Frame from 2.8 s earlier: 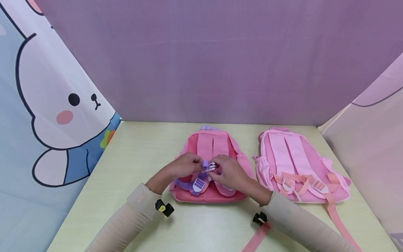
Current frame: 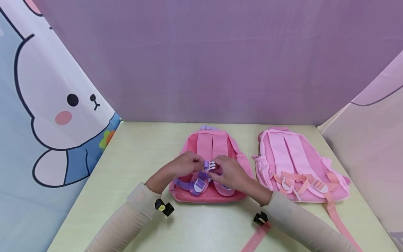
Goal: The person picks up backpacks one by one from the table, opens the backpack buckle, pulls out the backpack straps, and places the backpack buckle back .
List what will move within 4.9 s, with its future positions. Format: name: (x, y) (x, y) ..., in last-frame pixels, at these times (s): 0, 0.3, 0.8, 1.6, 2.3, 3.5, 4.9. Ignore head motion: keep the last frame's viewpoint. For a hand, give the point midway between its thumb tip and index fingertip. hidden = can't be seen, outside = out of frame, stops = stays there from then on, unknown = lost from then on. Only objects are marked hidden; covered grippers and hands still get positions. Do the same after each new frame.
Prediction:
purple backpack strap with white buckle: (209, 166) (209, 166) (209, 165) (208, 166) (209, 166) (210, 169) (211, 178)
left hand: (204, 168) (204, 167) (204, 166) (203, 167) (204, 166) (206, 169) (206, 177)
right hand: (209, 173) (209, 173) (211, 174) (208, 170) (210, 172) (211, 175) (214, 191)

